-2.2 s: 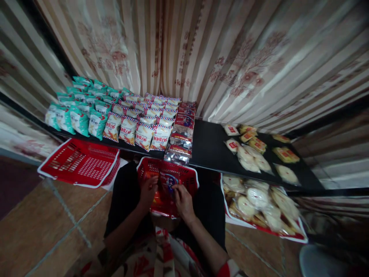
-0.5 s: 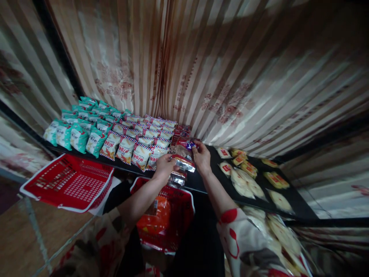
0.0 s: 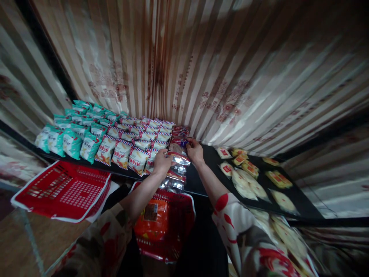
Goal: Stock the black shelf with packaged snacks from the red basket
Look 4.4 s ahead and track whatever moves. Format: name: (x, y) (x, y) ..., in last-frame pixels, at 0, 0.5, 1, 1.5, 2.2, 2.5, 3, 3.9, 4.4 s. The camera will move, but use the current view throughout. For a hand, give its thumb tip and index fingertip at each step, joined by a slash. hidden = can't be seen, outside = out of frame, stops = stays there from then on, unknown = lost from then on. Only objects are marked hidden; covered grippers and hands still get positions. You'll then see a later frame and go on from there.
silver and maroon foil snack packet: (179, 152) (178, 155) (178, 158) (184, 152) (186, 147) (183, 147) (180, 146) stops
left hand: (171, 156)/(168, 150) (170, 161)/(169, 156) (170, 167)/(170, 161) (173, 159)/(175, 151) (184, 173)/(182, 164) (185, 177)/(182, 166) (186, 183)/(183, 168) (184, 180)/(183, 169) (184, 179)/(184, 168)
right hand: (187, 144)/(186, 140) (186, 148)/(183, 144) (185, 151)/(184, 147) (188, 148)/(190, 144) (191, 145)/(194, 141) (189, 146)/(192, 141) (184, 144)/(187, 138) unknown

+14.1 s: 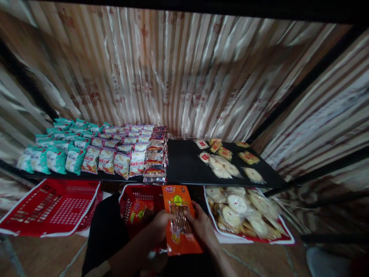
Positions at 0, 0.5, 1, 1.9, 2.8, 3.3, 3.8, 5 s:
orange spicy strip packet: (180, 219) (192, 184) (186, 158) (179, 144) stops
orange spicy strip packet: (141, 212) (141, 212) hidden hidden hidden hidden hidden (152, 212)
right hand: (187, 211)/(188, 202) (199, 181)/(199, 178) (192, 158)/(192, 153) (184, 145)/(184, 140) (183, 146)/(181, 145) (182, 146)/(182, 143) (186, 154)/(183, 152) (155, 217)/(153, 209)

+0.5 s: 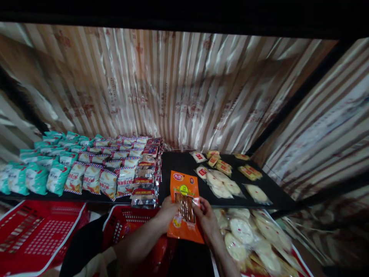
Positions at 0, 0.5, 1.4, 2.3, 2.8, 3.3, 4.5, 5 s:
orange spicy strip packet: (186, 206) (180, 173) (173, 157) stops
orange spicy strip packet: (135, 229) hidden hidden hidden hidden hidden (142, 239) (142, 239)
right hand: (192, 204)/(193, 198) (186, 173)/(187, 167) (178, 158)/(179, 153) (178, 159)/(176, 158) (177, 159)/(177, 156) (180, 169)/(177, 166) (146, 245)/(144, 234) (147, 242)/(146, 238)

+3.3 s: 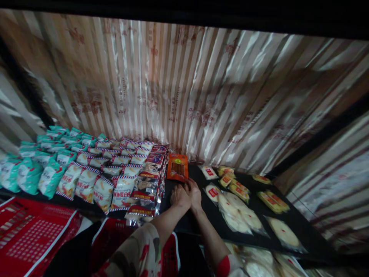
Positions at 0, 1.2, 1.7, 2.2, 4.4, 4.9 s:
orange spicy strip packet: hidden (133, 267) (133, 266) (124, 271) outside (190, 251)
right hand: (187, 186)/(183, 181) (136, 275)/(136, 257) (139, 270)/(137, 263) (130, 270)/(131, 272) outside (201, 251)/(202, 248)

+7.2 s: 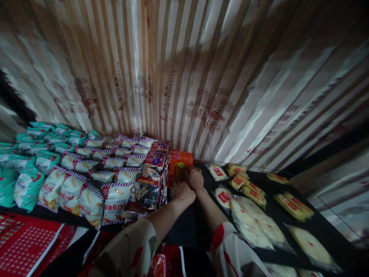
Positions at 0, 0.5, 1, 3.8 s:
left hand: (194, 187)/(190, 186) (195, 189)/(193, 188) (197, 213)/(191, 206) outside
right hand: (186, 170)/(185, 170) (187, 171)/(185, 170) (188, 187)/(185, 182) outside

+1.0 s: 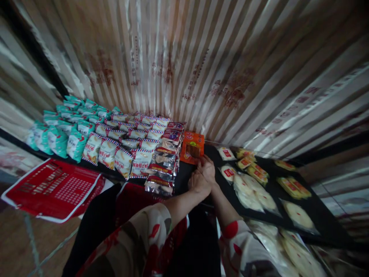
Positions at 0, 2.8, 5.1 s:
orange spicy strip packet: hidden (135, 232) (211, 228)
left hand: (206, 178)/(201, 175) (143, 216)/(146, 224) (198, 212)/(196, 200)
right hand: (199, 161)/(196, 158) (152, 221)/(147, 221) (215, 212)/(218, 210)

